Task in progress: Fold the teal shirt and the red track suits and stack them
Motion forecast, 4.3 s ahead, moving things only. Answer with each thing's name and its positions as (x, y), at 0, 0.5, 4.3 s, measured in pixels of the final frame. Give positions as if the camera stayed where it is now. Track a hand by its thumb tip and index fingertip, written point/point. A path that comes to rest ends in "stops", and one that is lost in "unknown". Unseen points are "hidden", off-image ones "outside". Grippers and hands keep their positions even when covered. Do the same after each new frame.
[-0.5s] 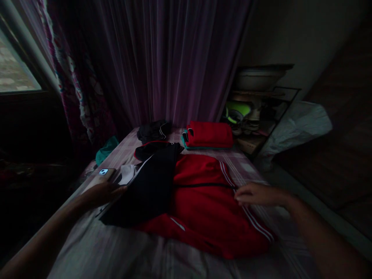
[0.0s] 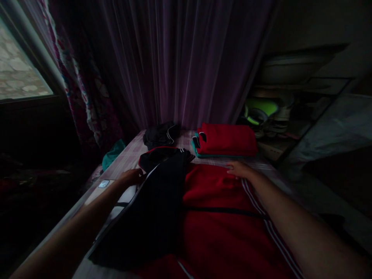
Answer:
red track jacket with navy sleeves: (192, 217) (199, 200) hidden
right hand: (229, 172)/(224, 169) (235, 163)/(232, 154) unknown

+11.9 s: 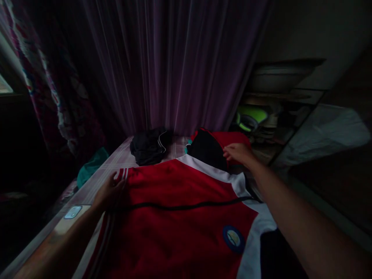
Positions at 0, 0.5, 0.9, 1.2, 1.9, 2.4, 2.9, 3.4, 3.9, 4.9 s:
red track jacket with navy sleeves: (186, 221) (190, 224) (189, 217) (191, 219) (194, 228) (195, 237) (198, 230) (191, 228) (191, 226) (196, 235)
right hand: (222, 147)/(221, 150) (233, 173)/(234, 173) (236, 172)/(237, 165) (257, 200)/(254, 194) outside (276, 240)/(264, 221) (232, 208)/(230, 196) (193, 192)/(190, 179) (212, 186)/(211, 177) (278, 228)/(281, 235)

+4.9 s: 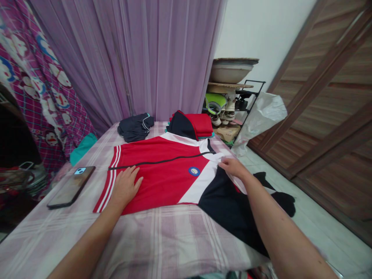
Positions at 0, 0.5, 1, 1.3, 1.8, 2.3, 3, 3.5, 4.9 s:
red track jacket with navy sleeves: (170, 174) (169, 174) (160, 171) (159, 171) (156, 168) (159, 169) (165, 171) (165, 173) (166, 175)
left hand: (141, 177)/(138, 169) (140, 178)/(139, 181) (140, 178)/(139, 181) (140, 178)/(140, 181) (139, 179)/(140, 181) (138, 178)/(140, 180) (131, 207)/(135, 204) (129, 199)/(130, 201) (128, 142)/(125, 145)
right hand: (216, 163)/(219, 168) (242, 203)/(248, 201) unknown

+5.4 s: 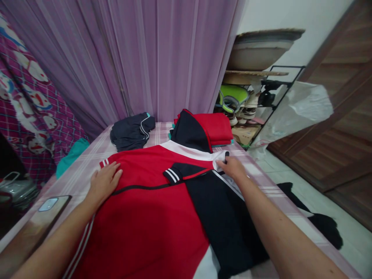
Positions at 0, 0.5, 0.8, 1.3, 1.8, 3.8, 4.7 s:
red track jacket with navy sleeves: (171, 203) (174, 207) (174, 205) (173, 208) (168, 203) (161, 210) (170, 190)
left hand: (120, 171)/(122, 165) (113, 181)/(114, 173) (111, 181)/(105, 180) (108, 176)/(103, 170) (109, 178)/(106, 167) (77, 244)/(89, 234) (73, 216)/(83, 217)
right hand: (219, 159)/(225, 162) (228, 162)/(232, 156) (226, 173)/(227, 166) (226, 175)/(227, 172) (222, 175)/(220, 168) (311, 118)/(304, 112) (246, 184)/(246, 188)

